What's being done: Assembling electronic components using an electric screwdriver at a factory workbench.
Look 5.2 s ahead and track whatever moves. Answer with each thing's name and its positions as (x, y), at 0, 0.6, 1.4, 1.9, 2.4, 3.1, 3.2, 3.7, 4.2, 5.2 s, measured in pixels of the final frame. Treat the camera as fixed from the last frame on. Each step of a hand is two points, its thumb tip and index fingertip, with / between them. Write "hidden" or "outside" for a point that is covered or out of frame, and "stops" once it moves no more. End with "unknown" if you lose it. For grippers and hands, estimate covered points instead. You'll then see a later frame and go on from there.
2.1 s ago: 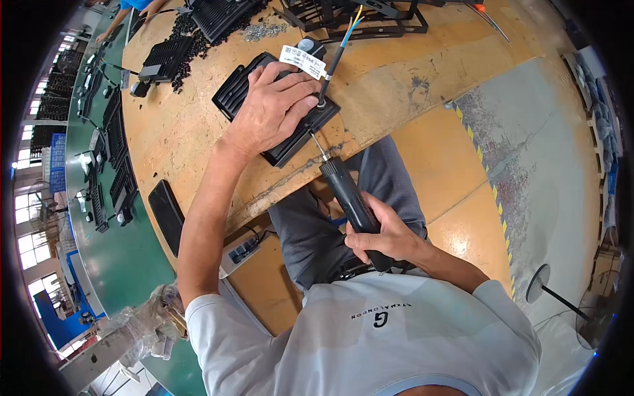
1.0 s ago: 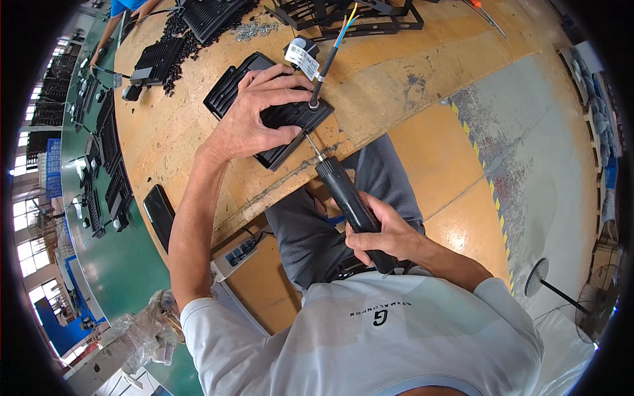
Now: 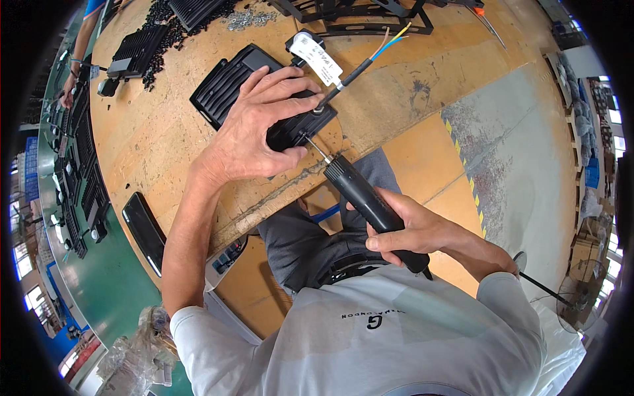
black electric screwdriver: (369, 203) (402, 193) (328, 261) (306, 266) (309, 257) (309, 270) (310, 265) (318, 273) (352, 229) (353, 215)
black floodlight with sensor and cable: (263, 107) (213, 155) outside outside outside outside hidden hidden hidden hidden
black floodlight with sensor and cable: hidden outside outside outside (217, 393) outside outside hidden hidden hidden
black floodlight with sensor and cable: (94, 201) (94, 201) (94, 201) (94, 201) (94, 201) (94, 201) (94, 201) (94, 201) (94, 201) (52, 168)
left hand: (289, 151)/(312, 106) (324, 113)/(317, 98) outside/(217, 394) outside (216, 379)/(202, 384) outside outside (234, 389)/(228, 393) (113, 191)/(99, 189) (25, 168)/(30, 172)
right hand: (370, 247)/(351, 208) (402, 235)/(402, 195) (355, 274)/(333, 259) (337, 273)/(313, 256) (339, 269)/(311, 250) (330, 279)/(315, 266) (331, 275)/(316, 259) (336, 295)/(323, 271) (363, 255)/(351, 229) (354, 236)/(353, 223)

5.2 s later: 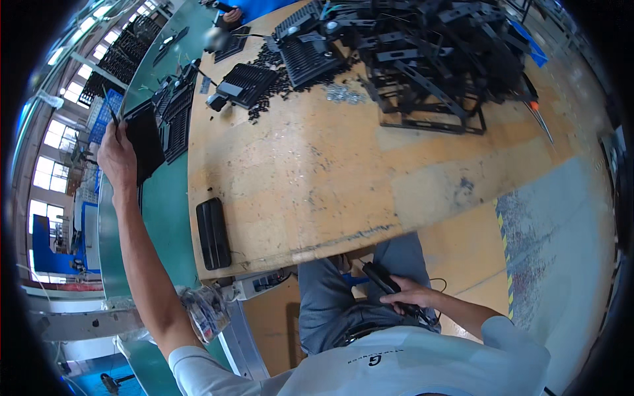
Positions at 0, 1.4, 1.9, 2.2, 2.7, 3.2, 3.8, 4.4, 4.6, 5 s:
black electric screwdriver: (387, 284) (410, 281) (410, 276) (407, 276) (404, 278) (404, 275) (399, 277) (405, 276) (406, 275) (415, 295)
black floodlight with sensor and cable: (145, 141) (348, 170) (348, 170) (348, 170) (348, 170) (338, 199) (338, 188) (342, 195) stops
black U-shaped metal bracket: hidden hidden (353, 77) (411, 157) (374, 161) (371, 199) (371, 186) stops
left hand: (120, 125)/(122, 130) (418, 118)/(421, 107) (366, 86)/(359, 82) (372, 129)/(400, 127) (358, 145)/(371, 144) (366, 269)/(374, 228) (384, 229)/(384, 204) (249, 126)/(247, 118) (251, 122)/(249, 117) (244, 163)/(247, 156)
right hand: (382, 302)/(386, 291) (403, 292)/(402, 285) (402, 288)/(403, 280) (399, 289)/(401, 283) (393, 288)/(398, 281) (395, 288)/(400, 282) (391, 289)/(395, 283) (396, 286)/(398, 278) (397, 286)/(400, 274) (411, 318)/(410, 290)

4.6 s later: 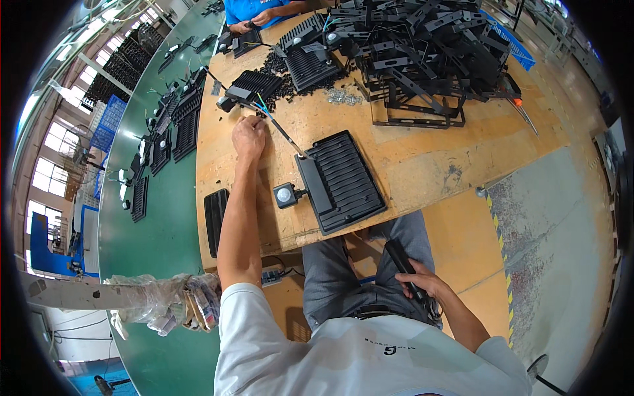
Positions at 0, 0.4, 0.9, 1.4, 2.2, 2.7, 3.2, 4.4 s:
black electric screwdriver: (404, 267) (413, 282) (372, 253) (385, 268) (394, 255) (403, 256) (403, 258) (388, 280)
small black screw: hidden (260, 150) (314, 192) (335, 222) (372, 196) (383, 198) hidden (353, 224)
left hand: (259, 123)/(257, 119) (256, 152)/(257, 146) (302, 193)/(311, 187) (329, 211)/(331, 210) (333, 136)/(333, 130) (339, 101)/(339, 99) (334, 83)/(335, 80) (332, 211)/(332, 207)
right hand: (396, 277)/(398, 268) (410, 304)/(408, 279) (367, 296)/(365, 253) (388, 304)/(372, 268) (380, 291)/(385, 250) (389, 287)/(397, 253) (389, 289)/(396, 255) (381, 311)/(380, 280)

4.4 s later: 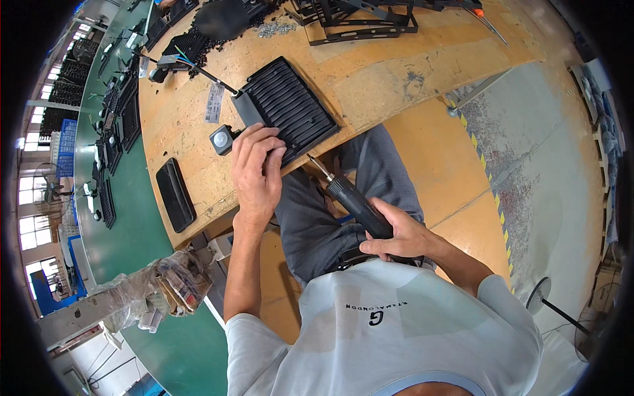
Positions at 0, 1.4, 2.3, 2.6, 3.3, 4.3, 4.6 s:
black electric screwdriver: (364, 212) (366, 199) (364, 190) (364, 193) (365, 206) stops
black U-shaped metal bracket: (311, 90) (320, 81) (320, 78) (322, 80) (323, 81) (320, 82) (318, 81)
small black screw: (310, 155) (319, 148) (313, 136) (312, 138) (316, 144) stops
left hand: (281, 146)/(279, 142) (308, 143)/(307, 139) (307, 134)/(305, 128) (307, 137)/(307, 132) (312, 147)/(311, 141) (311, 150)/(309, 145) (309, 149)/(304, 134)
right hand: (362, 249)/(356, 214) (365, 238)/(362, 208) (366, 229)/(361, 185) (366, 230)/(360, 189) (368, 242)/(350, 204) stops

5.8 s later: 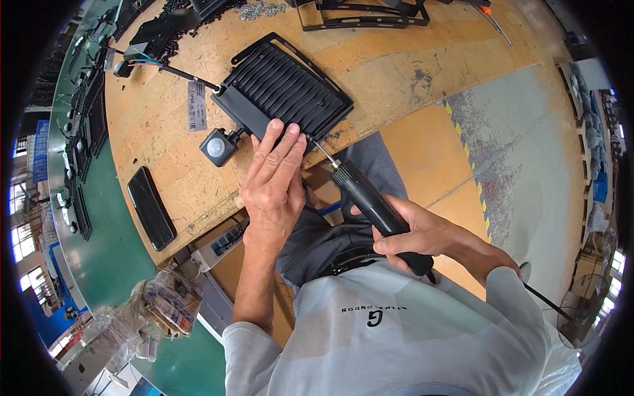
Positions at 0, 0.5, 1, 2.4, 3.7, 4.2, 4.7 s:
black electric screwdriver: (376, 209) (385, 190) (380, 212) (373, 231) (363, 210) (365, 218) (379, 211)
black floodlight with sensor and cable: (281, 97) (275, 94) (228, 101) (273, 118) stops
black U-shaped metal bracket: (314, 66) (315, 69) (259, 117) (261, 166) stops
small black screw: hidden hidden hidden (135, 146) (308, 153) (312, 165) (324, 152)
left hand: (293, 154)/(304, 137) (275, 152)/(284, 139) (238, 116)/(185, 96) (120, 141)/(122, 137) (310, 168)/(312, 140) (235, 23)/(233, 16) (234, 17)/(233, 15)
right hand: (375, 249)/(353, 210) (389, 229)/(393, 178) (379, 251)/(379, 218) (391, 285)/(358, 233) (362, 258)/(353, 200) (367, 261)/(360, 212) (379, 256)/(371, 207)

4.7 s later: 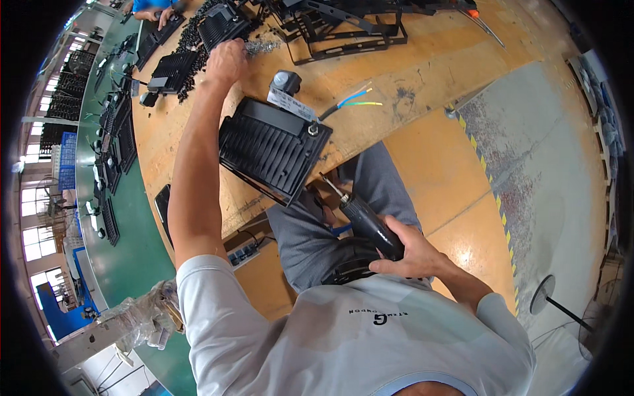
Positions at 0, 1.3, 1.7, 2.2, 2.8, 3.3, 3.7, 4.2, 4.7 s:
black electric screwdriver: (373, 228) (374, 219) (377, 209) (384, 201) (371, 207) (362, 218) (363, 214) (361, 218) (364, 219)
black U-shaped metal bracket: (252, 183) (252, 183) (237, 174) (239, 174) (236, 175) (236, 176) (261, 192) (256, 188) (253, 182)
small black screw: (322, 175) (320, 170) (316, 167) (316, 163) (310, 163) (309, 167) (311, 163) (313, 160) (314, 157)
left hand: (242, 55)/(241, 52) (268, 137)/(270, 132) (295, 169)/(295, 164) (298, 168)/(297, 163) (300, 163)/(298, 157) (299, 164)/(300, 157) (301, 166)/(308, 158) (289, 144)/(297, 125) (294, 139)/(306, 117)
right hand: (372, 269)/(368, 224) (375, 259)/(369, 219) (381, 246)/(369, 208) (395, 234)/(376, 200) (376, 246)/(363, 202) (362, 254)/(353, 215) (363, 253)/(355, 219) stops

